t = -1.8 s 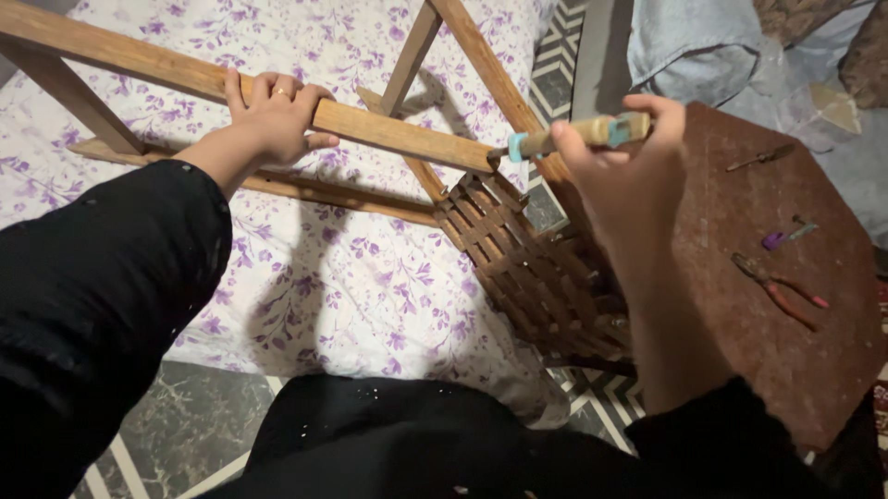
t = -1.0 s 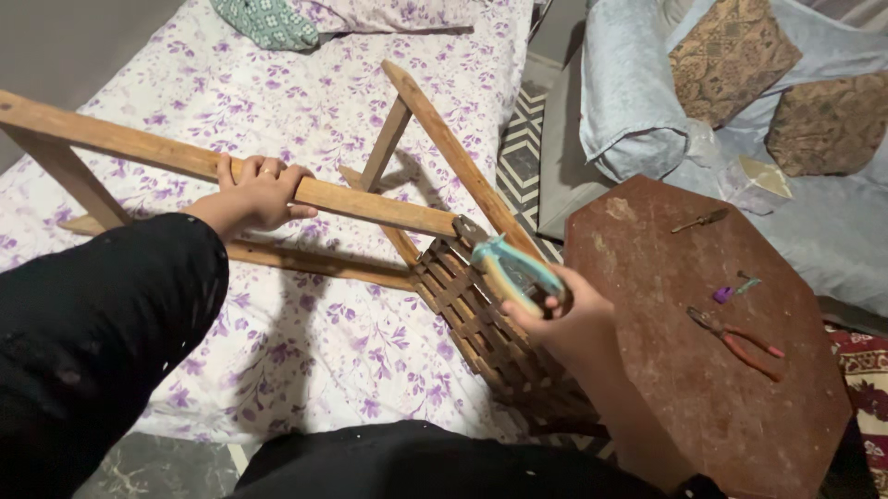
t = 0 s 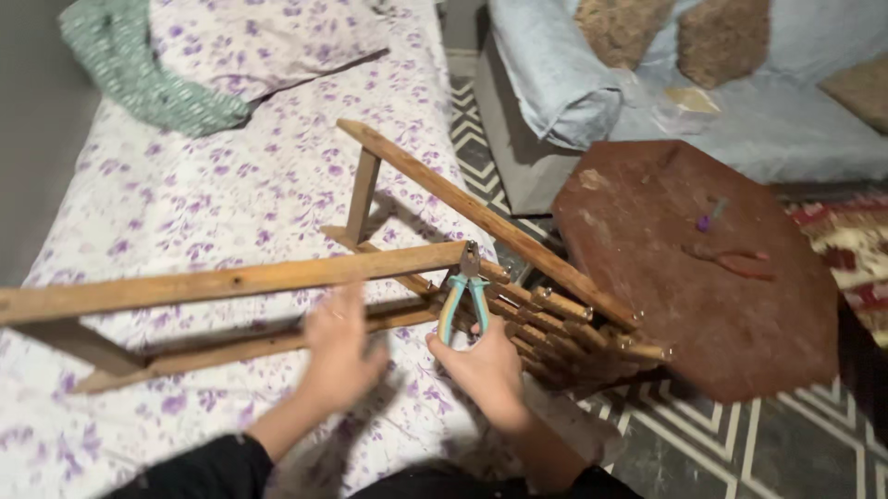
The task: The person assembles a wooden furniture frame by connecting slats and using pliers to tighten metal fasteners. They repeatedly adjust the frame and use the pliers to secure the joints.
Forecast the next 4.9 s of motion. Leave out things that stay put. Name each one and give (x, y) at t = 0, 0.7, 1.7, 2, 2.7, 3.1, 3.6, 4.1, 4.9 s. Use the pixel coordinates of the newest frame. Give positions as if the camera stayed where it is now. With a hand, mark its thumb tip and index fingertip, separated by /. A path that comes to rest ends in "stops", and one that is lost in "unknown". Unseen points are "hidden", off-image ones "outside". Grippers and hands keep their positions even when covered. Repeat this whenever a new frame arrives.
teal and yellow pliers: (465, 294) (431, 284) (441, 214) (465, 216) (497, 236) (499, 240) (532, 249) (509, 296) (435, 305)
left hand: (380, 346)/(351, 275) (425, 350)/(400, 283) (392, 191)/(443, 190) (438, 180)/(491, 190) (505, 202)/(536, 224) (511, 218)/(543, 239) (480, 183)/(519, 146) (459, 361)/(448, 324) (427, 405)/(411, 324)
right hand: (433, 338)/(482, 325) (423, 302)/(404, 328) (559, 315)/(528, 324) (562, 260)/(542, 268) (552, 227)/(535, 175) (554, 228)/(523, 190) (587, 269)/(568, 230) (520, 353)/(551, 326) (393, 360)/(437, 375)

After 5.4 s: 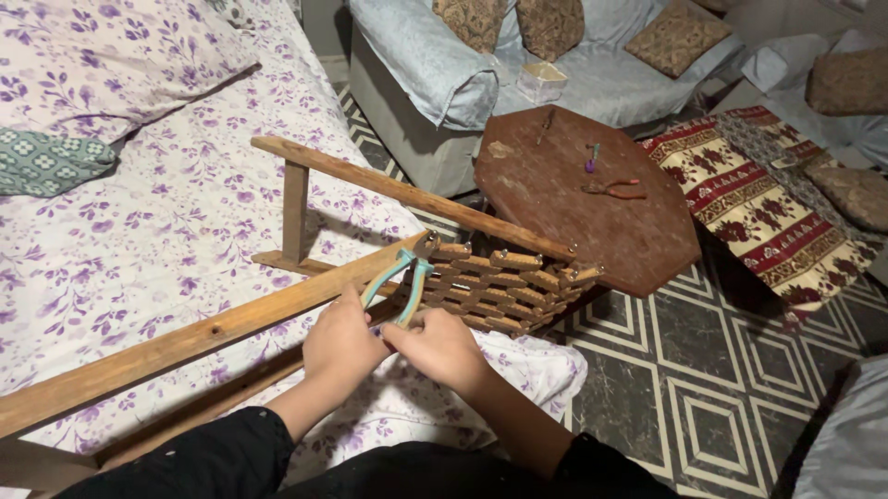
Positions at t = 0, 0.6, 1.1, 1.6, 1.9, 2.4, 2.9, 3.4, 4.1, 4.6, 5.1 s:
teal and yellow pliers: (404, 279) (384, 254) (382, 219) (426, 206) (456, 213) (458, 219) (456, 219) (456, 228) (457, 223) (463, 224) (480, 247)
left hand: (390, 336)/(359, 306) (348, 302)/(332, 240) (313, 214)/(347, 180) (416, 161)/(450, 163) (470, 176)/(498, 187) (478, 188)/(503, 194) (465, 190)/(500, 192) (448, 163)/(462, 138) (385, 317)/(352, 254) (370, 304)/(350, 269) (370, 288)/(348, 240)
right hand: (388, 332)/(404, 345) (427, 274)/(412, 278) (543, 218)/(509, 238) (522, 227)/(510, 228) (498, 208)/(496, 181) (497, 200)/(480, 177) (494, 198)/(479, 173) (495, 210)/(485, 193) (501, 225)/(465, 175) (508, 221)/(470, 188) (516, 281)/(515, 240)

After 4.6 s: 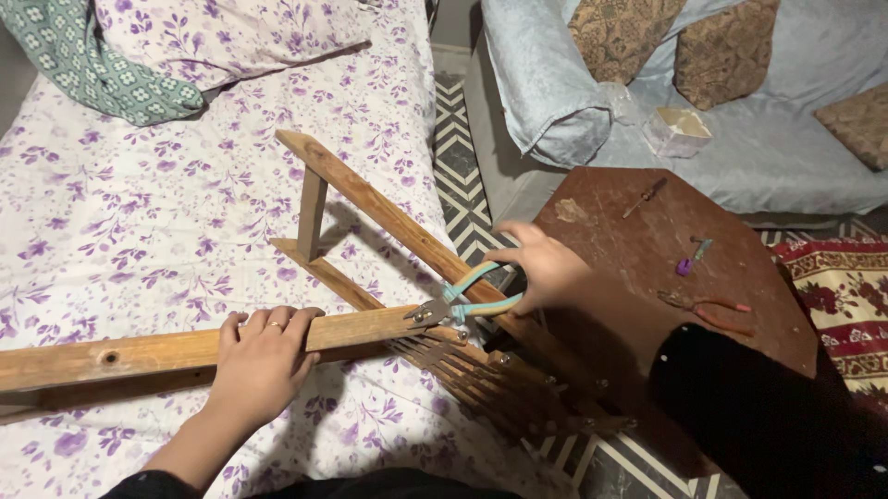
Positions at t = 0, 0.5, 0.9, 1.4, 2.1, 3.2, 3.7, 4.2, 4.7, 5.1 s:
teal and yellow pliers: (463, 297) (461, 339) (400, 367) (399, 365) (417, 347) (395, 350) (363, 322) (396, 265) (444, 270) (445, 277)
left hand: (314, 355)/(312, 309) (312, 344)/(305, 285) (365, 448)/(371, 384) (361, 431)/(382, 401) (376, 418)/(384, 377) (385, 451)/(367, 358) (322, 376)/(316, 316) (359, 222)/(401, 218) (463, 233)/(490, 252) (472, 244)/(496, 266)
right hand: (518, 312)/(487, 258) (481, 402)/(509, 344) (358, 419)/(410, 421) (381, 401)/(397, 420) (439, 395)/(442, 400) (394, 419)/(391, 404) (380, 379)/(358, 381) (518, 335)/(490, 335) (483, 267)/(494, 219) (495, 273)/(472, 229)

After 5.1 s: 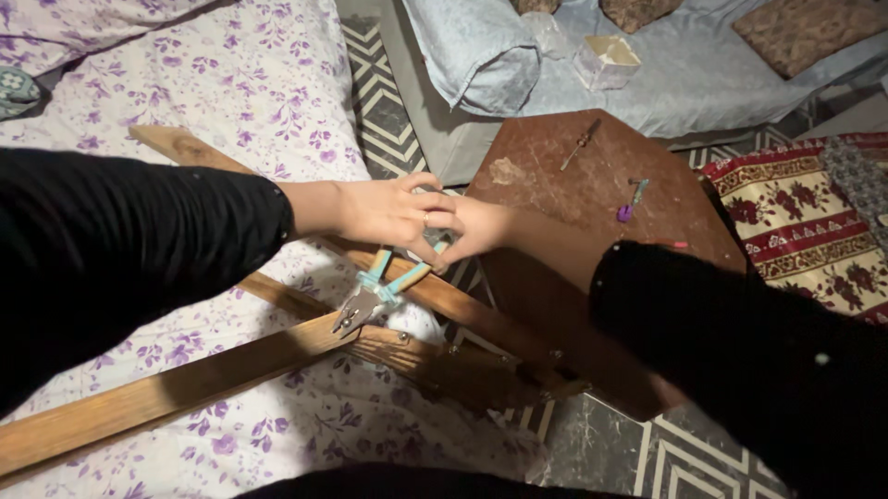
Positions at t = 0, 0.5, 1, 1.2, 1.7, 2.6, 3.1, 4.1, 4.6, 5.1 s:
teal and yellow pliers: (382, 286) (402, 289) (409, 341) (404, 357) (368, 394) (291, 393) (293, 373) (338, 270) (381, 293) (401, 314)
left hand: (407, 245)/(437, 266) (366, 217)/(422, 186) (205, 366)/(209, 304) (215, 414)/(219, 347) (309, 431)/(313, 379) outside/(238, 419) (259, 475)/(232, 384) (300, 234)/(354, 222) (406, 249)/(435, 271) (450, 301)/(461, 314)
right hand: (439, 268)/(406, 223) (456, 292)/(427, 239) (445, 392)/(468, 326) (423, 424)/(464, 363) (345, 465)/(416, 441) (334, 407)/(309, 452) (301, 394)/(287, 440) (473, 357)/(456, 359) (455, 313)/(455, 287) (466, 309)/(452, 260)

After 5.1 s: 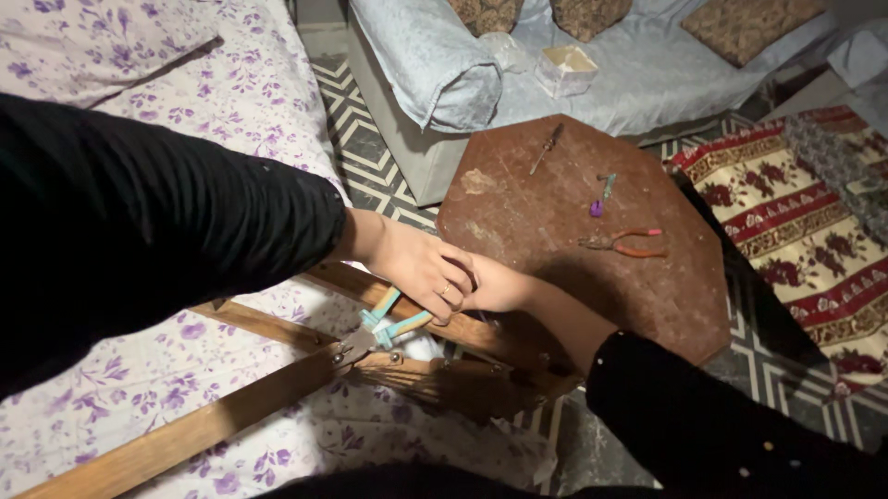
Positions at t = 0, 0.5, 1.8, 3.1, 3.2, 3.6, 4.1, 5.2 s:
teal and yellow pliers: (384, 323) (405, 343) outside outside outside (273, 482) (283, 412) (357, 301)
left hand: (428, 304)/(440, 315) (442, 305)/(479, 336) outside/(58, 457) outside/(7, 469) outside/(55, 480) outside/(250, 450) outside/(223, 411) (354, 244)/(394, 245)
right hand: (447, 310)/(428, 265) (469, 353)/(468, 296) outside outside outside outside/(324, 490) outside (371, 270)/(370, 254)

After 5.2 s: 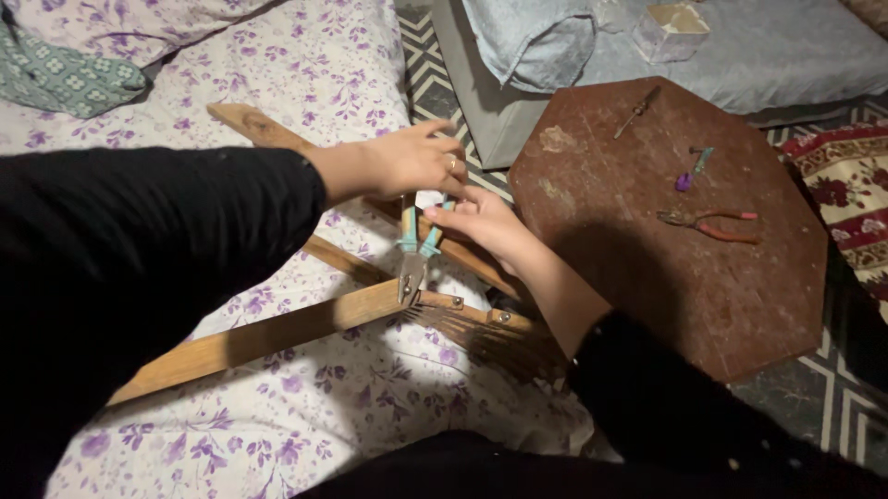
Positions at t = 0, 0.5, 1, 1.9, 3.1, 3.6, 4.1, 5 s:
teal and yellow pliers: (419, 243) (440, 252) (449, 248) (450, 314) (355, 464) stops
wooden folding frame with slats: (375, 305) (375, 305) (375, 305) (360, 288) (354, 275) (345, 288) stops
left hand: (420, 190)/(459, 195) (461, 217)/(490, 228) (433, 207)/(489, 153) (273, 339)/(268, 278) (270, 300)/(267, 248) (271, 309)/(257, 250) (276, 313)/(260, 257) (277, 308)/(263, 256)
right hand: (434, 216)/(434, 201) (510, 171)/(469, 161) (512, 179)/(475, 179) (519, 307)/(526, 300) (449, 329)/(444, 334) (390, 269)/(377, 259) (397, 258)/(387, 255) (385, 268)/(399, 248)

